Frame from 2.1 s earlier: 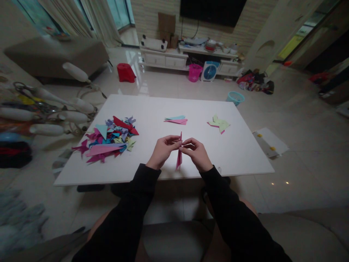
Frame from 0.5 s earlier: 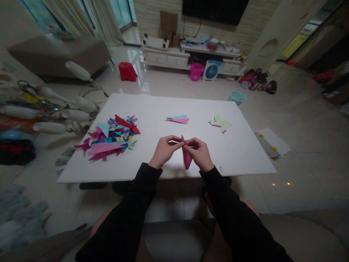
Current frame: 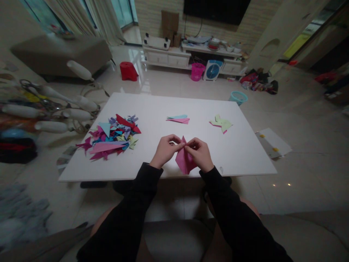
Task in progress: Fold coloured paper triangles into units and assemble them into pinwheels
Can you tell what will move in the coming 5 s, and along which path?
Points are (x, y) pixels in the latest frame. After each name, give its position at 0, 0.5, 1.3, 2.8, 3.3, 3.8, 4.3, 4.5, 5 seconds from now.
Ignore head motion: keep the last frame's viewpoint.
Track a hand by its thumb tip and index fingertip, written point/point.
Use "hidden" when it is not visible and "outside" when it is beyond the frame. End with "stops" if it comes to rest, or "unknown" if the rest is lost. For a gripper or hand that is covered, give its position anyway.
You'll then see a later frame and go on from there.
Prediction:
dusky pink folded paper triangle: (185, 159) (188, 154) (187, 156) (183, 150) (179, 145) (178, 142) (180, 141) (182, 141) (179, 121)
left hand: (187, 144)/(182, 144) (186, 140)/(188, 141) (184, 141)/(182, 143) (181, 138)/(179, 140) (166, 128)/(168, 131) (159, 142)/(159, 147) (170, 145)/(170, 149) (168, 144)/(168, 150) (161, 145)/(164, 149)
right hand: (184, 146)/(187, 147) (185, 144)/(188, 145) (185, 144)/(188, 145) (181, 148)/(182, 147) (182, 150)/(182, 150) (193, 137)/(195, 138) (174, 149)/(174, 150) (178, 146)/(176, 147) (178, 123)/(178, 121)

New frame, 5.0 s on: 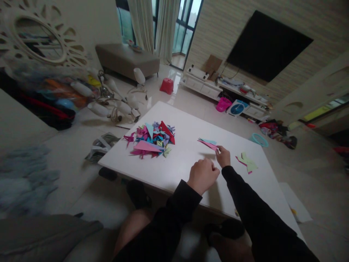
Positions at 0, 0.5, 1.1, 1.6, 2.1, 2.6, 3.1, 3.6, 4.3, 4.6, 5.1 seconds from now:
dusky pink folded paper triangle: (210, 146) (203, 142) (210, 143) stops
pink folded paper triangle: (146, 146) (146, 146) (143, 146) (198, 150) (230, 162) (248, 163) (242, 162) (240, 163) (251, 166) (256, 168) (258, 168)
left hand: (215, 169)/(215, 174) (217, 165)/(216, 170) (220, 164)/(219, 170) (222, 164)/(222, 170) (226, 179)/(222, 174) (244, 183)/(235, 175) (242, 178)/(231, 169) (237, 175)/(228, 169) (234, 172)/(228, 169) (239, 174)/(232, 172) (240, 174)/(232, 172)
right hand: (216, 149)/(215, 148) (199, 141)/(198, 141) (152, 151)/(151, 151) (203, 157)/(204, 160) (223, 170)/(226, 174) (239, 172)/(236, 174) (238, 170)/(236, 174) (238, 172)/(235, 174) (239, 173)/(241, 172) (240, 173)/(240, 174) (240, 171)/(239, 175)

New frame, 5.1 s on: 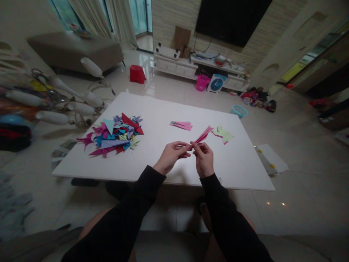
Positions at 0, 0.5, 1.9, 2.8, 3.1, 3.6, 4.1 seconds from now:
pink folded paper triangle: (202, 136) (202, 135) (203, 144) (191, 124) (187, 124) stops
left hand: (192, 147)/(189, 146) (193, 148)/(189, 147) (189, 148)/(185, 148) (182, 124)/(181, 122) (177, 130)/(177, 127) (126, 145)/(125, 140) (139, 137)/(139, 137)
right hand: (193, 144)/(196, 148) (194, 144)/(196, 148) (199, 155)/(198, 151) (187, 161)/(186, 158) (179, 161)/(177, 159) (180, 163)/(177, 160) (180, 159)/(179, 157)

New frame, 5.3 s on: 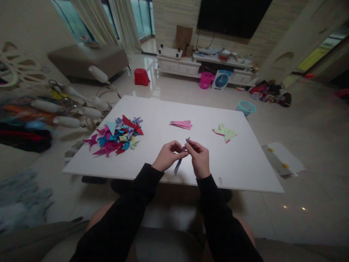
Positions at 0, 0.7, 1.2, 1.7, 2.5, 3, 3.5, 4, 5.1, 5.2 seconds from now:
left hand: (190, 155)/(181, 151) (188, 152)/(180, 148) (187, 153)/(184, 147) (188, 153)/(186, 148) (187, 151)/(186, 147) (185, 147)/(182, 147) (179, 146)/(179, 146) stops

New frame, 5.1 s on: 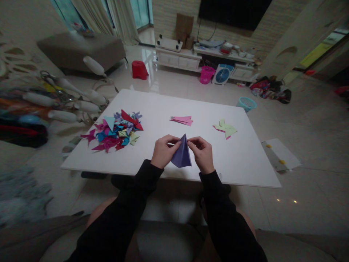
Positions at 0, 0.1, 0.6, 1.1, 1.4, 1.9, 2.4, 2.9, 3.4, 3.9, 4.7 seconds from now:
lavender folded paper triangle: (182, 154) (182, 155) (186, 156) (187, 154) (185, 150) (186, 156) (182, 157) (186, 164) (180, 156) (184, 124) (195, 137)
left hand: (182, 142)/(182, 142) (183, 142)/(183, 142) (185, 144)/(186, 143) (184, 144)/(183, 143) (182, 141)/(181, 139) (185, 140)/(182, 138) (183, 144)/(181, 139) (183, 140)/(181, 139) (172, 136)/(172, 134) (175, 142)/(175, 145) (180, 157)/(179, 166)
right hand: (187, 142)/(187, 143) (185, 143)/(187, 143) (186, 143)/(189, 143) (183, 145)/(186, 143) (185, 145)/(185, 145) (182, 144)/(184, 145) (184, 144)/(186, 143) (180, 146)/(181, 147) (177, 152)/(180, 146) (193, 141)/(194, 141) (189, 142)/(186, 138)

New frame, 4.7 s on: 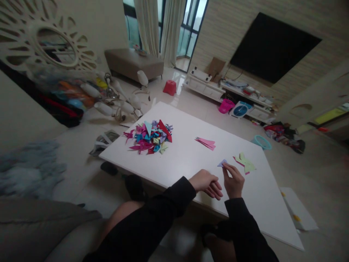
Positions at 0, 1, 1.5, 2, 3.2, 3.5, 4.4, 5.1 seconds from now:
lavender folded paper triangle: (222, 164) (202, 139) (207, 140) stops
light blue folded paper triangle: (148, 127) (148, 127) (148, 126) hidden (234, 159) (237, 160) (232, 161) (240, 167)
left hand: (217, 181)/(220, 190) (212, 172)/(212, 180) unknown
right hand: (223, 169)/(221, 165) (200, 140)/(202, 139) (148, 136)/(147, 133) (154, 133)/(156, 134) (228, 175)/(227, 177) (233, 173)/(233, 174) (233, 173)/(234, 174) (232, 174)/(233, 177)

